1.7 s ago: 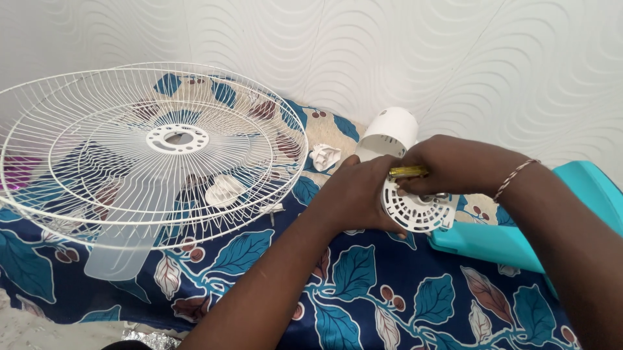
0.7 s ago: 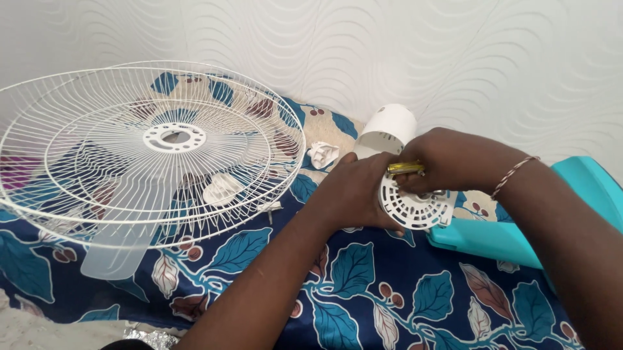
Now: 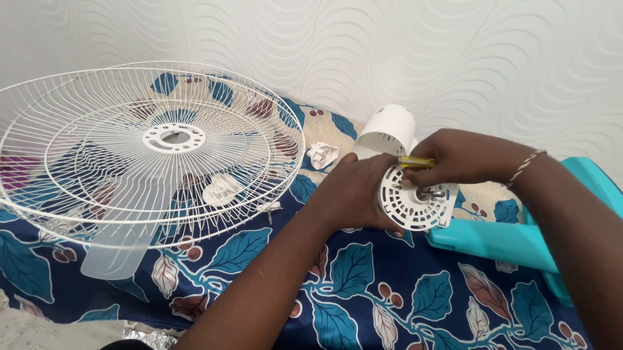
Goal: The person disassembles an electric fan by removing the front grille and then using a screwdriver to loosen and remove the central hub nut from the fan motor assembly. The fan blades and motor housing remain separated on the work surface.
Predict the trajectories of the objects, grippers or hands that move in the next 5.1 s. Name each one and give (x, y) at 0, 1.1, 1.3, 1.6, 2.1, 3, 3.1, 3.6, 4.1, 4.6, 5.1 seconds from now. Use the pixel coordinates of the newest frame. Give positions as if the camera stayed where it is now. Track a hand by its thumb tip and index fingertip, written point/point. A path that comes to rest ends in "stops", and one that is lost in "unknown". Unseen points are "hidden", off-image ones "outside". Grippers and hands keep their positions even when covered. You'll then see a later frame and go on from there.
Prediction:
yellow-handled screwdriver: (416, 162) (402, 157) (402, 156) (401, 159) (409, 164) (414, 160) (409, 161) (404, 162) stops
left hand: (399, 239)/(395, 170) (395, 234)/(386, 157) (395, 234)/(386, 159) (394, 234)/(386, 159) (395, 236)/(392, 161) (396, 237)/(395, 164) (394, 237)/(389, 169) (394, 236)/(387, 164) (396, 236)/(388, 165) (395, 234)/(387, 159) (396, 236)/(389, 165)
right hand: (403, 189)/(414, 180) (391, 180)/(401, 167) (391, 180)/(401, 168) (393, 180)/(400, 170) (396, 188)/(404, 173) (400, 185)/(414, 178) (397, 186)/(410, 178) (394, 184)/(404, 178) (394, 185)/(402, 175) stops

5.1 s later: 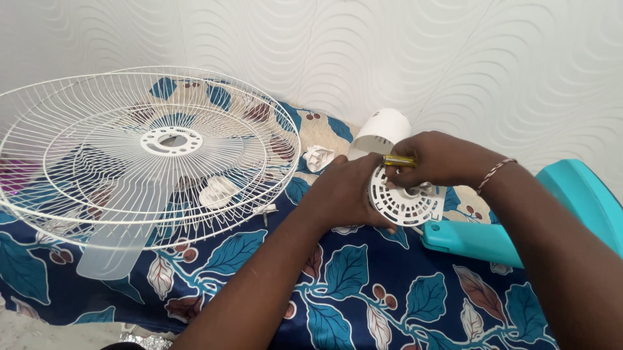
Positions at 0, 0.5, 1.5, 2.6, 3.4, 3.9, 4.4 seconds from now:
yellow-handled screwdriver: (398, 161) (392, 159) (407, 129) (400, 129) stops
fan motor with round white vented plate: (405, 192) (403, 191) (397, 171) stops
left hand: (392, 238)/(385, 168) (392, 237)/(385, 167) (393, 211)/(375, 146) (394, 210)/(375, 144) (395, 209)/(376, 145) (399, 210)/(370, 108) (394, 212)/(381, 132)
right hand: (390, 184)/(398, 174) (392, 186)/(397, 172) (405, 121)/(414, 87) (387, 133)/(396, 102) (384, 127)/(391, 94) (386, 127)/(390, 91) (385, 130)/(397, 88)

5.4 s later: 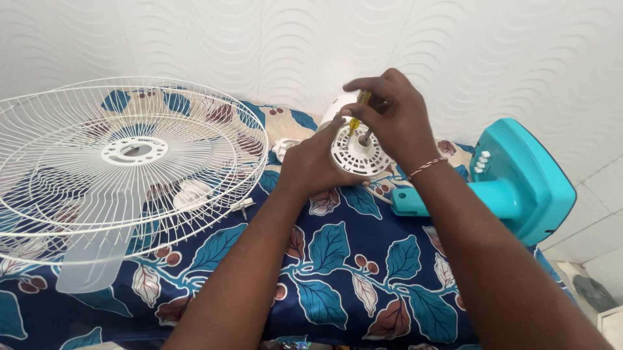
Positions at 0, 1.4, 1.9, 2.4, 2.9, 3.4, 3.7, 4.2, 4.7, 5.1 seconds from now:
yellow-handled screwdriver: (356, 117) (350, 113) (343, 116) (345, 116) (353, 115) (355, 116) (351, 117) (359, 115) (358, 116) (351, 119)
left hand: (366, 186)/(340, 114) (367, 180)/(340, 111) (368, 181)/(347, 114) (367, 183)/(340, 115) (369, 183)/(339, 112) (369, 183)/(329, 95) (366, 185)/(332, 102) (369, 185)/(333, 102) (367, 186)/(335, 114) (367, 186)/(335, 111)
right hand: (347, 110)/(348, 88) (349, 103)/(344, 77) (345, 100)/(333, 83) (341, 102)/(331, 82) (351, 103)/(347, 74) (347, 109)/(349, 89) (353, 113)/(346, 80) (360, 115)/(352, 78) (354, 118)/(353, 92) (349, 114)/(342, 87)

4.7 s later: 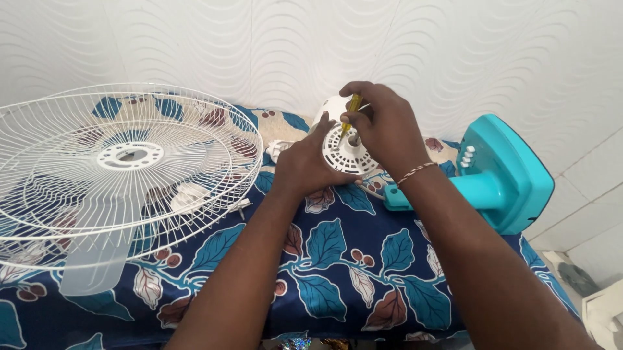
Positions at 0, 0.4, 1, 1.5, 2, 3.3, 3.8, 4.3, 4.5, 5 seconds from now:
yellow-handled screwdriver: (349, 117) (342, 120) (348, 121) (348, 125) (384, 159) (367, 208) hidden hidden hidden hidden
fan motor with round white vented plate: (351, 149) (350, 148) (352, 149) (353, 149) (356, 149) (358, 150) (356, 152) (361, 158) (360, 157) (357, 165)
left hand: (359, 184)/(326, 115) (359, 184)/(326, 113) (360, 186)/(325, 117) (360, 184)/(327, 115) (362, 183)/(329, 115) (358, 188)/(333, 116) (360, 185)/(334, 120) (346, 192)/(339, 126) (350, 194)/(340, 126) (360, 203)/(339, 123)
right hand: (345, 119)/(343, 94) (340, 115)/(332, 89) (345, 119)/(346, 102) (338, 122)/(348, 106) (380, 159)/(393, 153) (373, 203)/(373, 192) (363, 182)/(394, 165) (349, 190)/(368, 165) (373, 176)/(362, 166) (382, 175)/(371, 166)

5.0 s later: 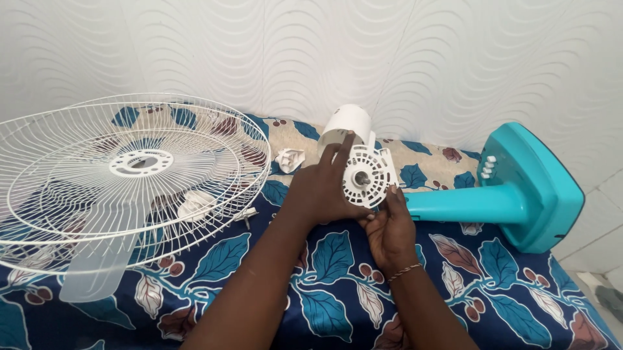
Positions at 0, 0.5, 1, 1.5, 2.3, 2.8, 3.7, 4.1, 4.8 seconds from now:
left hand: (369, 217)/(348, 134) (361, 215)/(350, 137) (351, 161)/(349, 149) (341, 151)/(350, 172) (344, 160)/(348, 170) (343, 157)/(346, 170) (343, 161)/(346, 173) (344, 161)/(344, 171) (308, 185)/(302, 169)
right hand: (393, 188)/(382, 178) (383, 191)/(377, 181) (344, 212)/(407, 167) (332, 210)/(399, 170) (333, 206)/(399, 171) (339, 207)/(397, 164) (369, 189)/(363, 179) (370, 189)/(363, 178) (381, 187)/(370, 177)

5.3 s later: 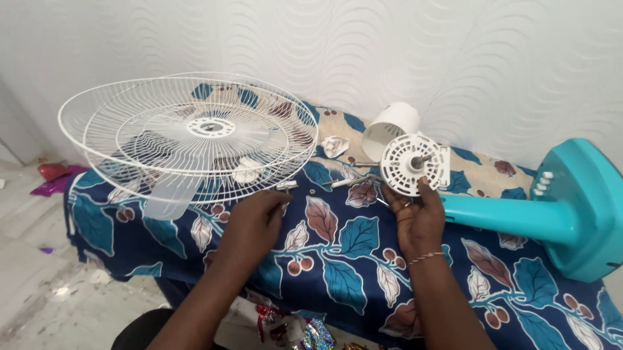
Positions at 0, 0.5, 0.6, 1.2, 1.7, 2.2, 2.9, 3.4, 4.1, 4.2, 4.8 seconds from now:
fan motor with round white vented plate: (413, 164) (404, 166) (403, 166) (399, 166) (397, 165) (395, 164) stops
small metal screw: hidden hidden hidden (357, 205) (392, 178) (379, 180) hidden hidden (381, 175) (382, 176) hidden
left hand: (284, 207)/(289, 198) (297, 245)/(293, 239) (298, 243)/(295, 240) (359, 208)/(357, 202) (392, 183)/(390, 178) (393, 182)/(384, 183) (389, 177)/(376, 177) (388, 178)/(376, 178) (383, 177)/(373, 177) (385, 179)/(376, 177) (391, 180)/(378, 181)
right hand: (422, 180)/(414, 170) (416, 180)/(412, 167) (414, 179)/(410, 167) (412, 180)/(409, 167) (409, 178)/(405, 172) (406, 177)/(406, 171) stops

